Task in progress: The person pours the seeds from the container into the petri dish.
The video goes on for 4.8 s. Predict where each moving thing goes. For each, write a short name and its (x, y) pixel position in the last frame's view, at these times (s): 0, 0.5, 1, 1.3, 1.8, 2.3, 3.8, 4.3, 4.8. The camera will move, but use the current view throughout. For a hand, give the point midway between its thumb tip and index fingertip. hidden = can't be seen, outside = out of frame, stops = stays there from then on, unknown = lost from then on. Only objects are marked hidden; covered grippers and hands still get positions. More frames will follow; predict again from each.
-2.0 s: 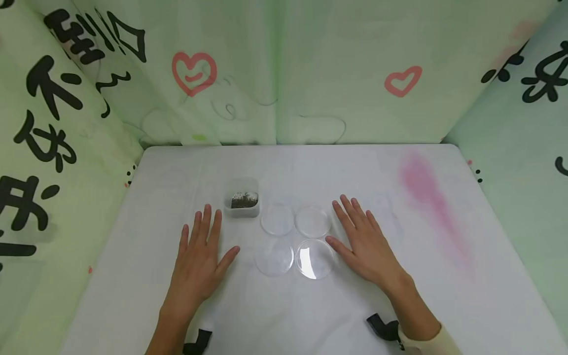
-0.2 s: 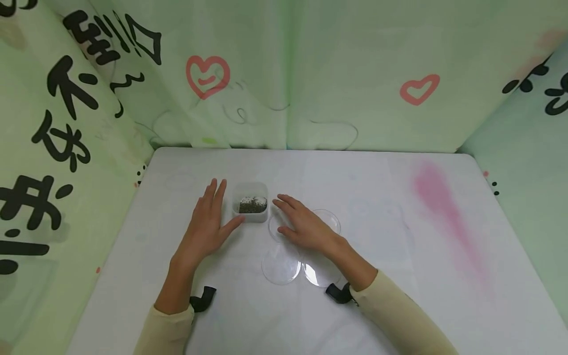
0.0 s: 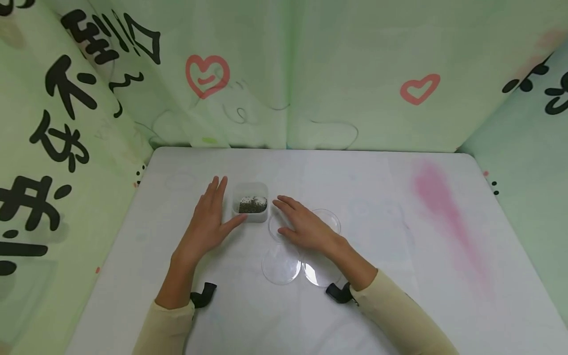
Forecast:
translucent square seed container: (251, 202) (251, 202) (251, 202) (250, 202) (250, 202) (253, 201) (257, 205) (259, 206) (262, 207)
left hand: (244, 197) (247, 195) (253, 199) (253, 198) (254, 199) (256, 199) (264, 204) stops
right hand: (284, 214) (286, 220) (287, 222) stops

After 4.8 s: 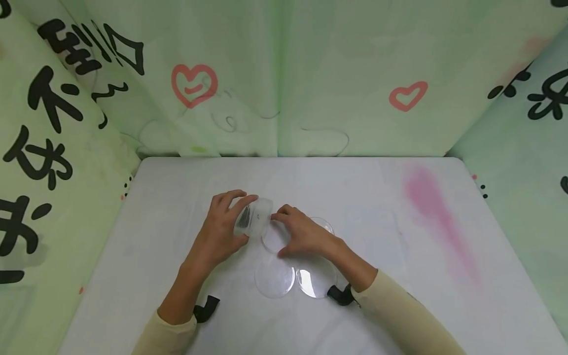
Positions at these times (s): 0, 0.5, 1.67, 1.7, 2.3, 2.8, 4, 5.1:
translucent square seed container: (254, 217) (254, 218) (258, 221) (259, 221) (259, 220) (259, 219) (261, 216) (265, 212)
left hand: (259, 216) (260, 218) (265, 220) (265, 220) (267, 220) (268, 221) (270, 221) (274, 220)

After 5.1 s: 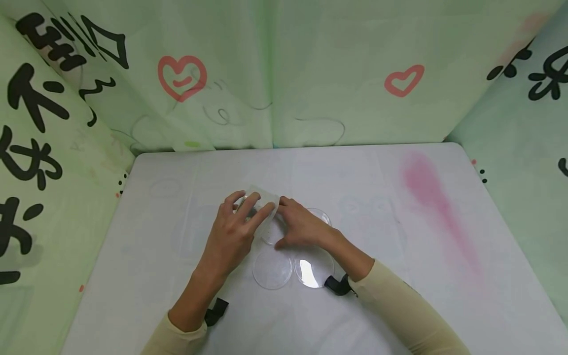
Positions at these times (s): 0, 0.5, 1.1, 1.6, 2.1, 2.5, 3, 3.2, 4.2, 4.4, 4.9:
translucent square seed container: (259, 206) (260, 206) (260, 205) (259, 204) (259, 204) (259, 204) (260, 203) (260, 203) (253, 209) (251, 208) (244, 199)
left hand: (269, 213) (270, 213) (269, 212) (269, 213) (269, 213) (269, 212) (269, 212) (269, 212) (255, 209) (253, 208) (247, 199)

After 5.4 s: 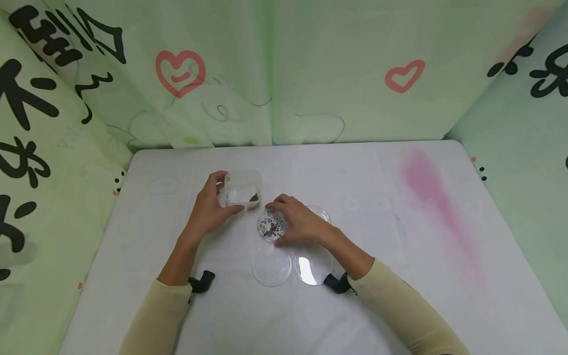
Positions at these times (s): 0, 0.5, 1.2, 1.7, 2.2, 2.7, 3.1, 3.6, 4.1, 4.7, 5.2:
clear round petri dish lid: (272, 265) (272, 265) (272, 265) (272, 265) (272, 267) (264, 268) (256, 243) (265, 230) (268, 228) (271, 228) (274, 228)
left hand: (244, 190) (240, 184) (265, 226) (279, 262) (281, 266) (272, 263) (268, 241) (274, 229) (278, 228) (281, 228) (284, 228)

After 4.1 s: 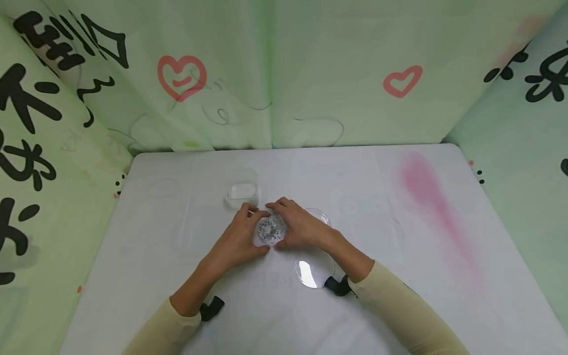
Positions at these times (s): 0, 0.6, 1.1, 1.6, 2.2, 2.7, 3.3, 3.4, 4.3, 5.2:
left hand: (277, 231) (281, 230) (284, 231) (285, 232) (284, 231) (272, 221) (246, 190) (245, 188) (245, 186) (247, 180)
right hand: (279, 225) (280, 225) (282, 225) (283, 226) (283, 226) (283, 226) (303, 216) (311, 217) (322, 225) (323, 226)

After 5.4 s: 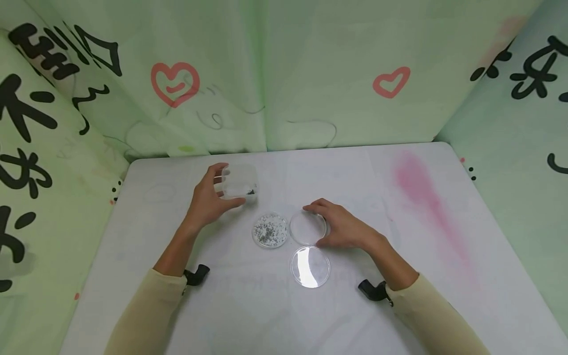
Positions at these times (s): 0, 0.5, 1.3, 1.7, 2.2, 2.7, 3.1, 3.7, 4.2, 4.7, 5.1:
translucent square seed container: (240, 183) (254, 185) (270, 194) (277, 195) (285, 200) (290, 203) (292, 206) (295, 209) (298, 209) (299, 207) (299, 204)
left hand: (245, 182) (258, 185) (276, 193) (283, 195) (289, 198) (293, 201) (296, 205) (300, 207) (303, 208) (307, 207) (310, 209)

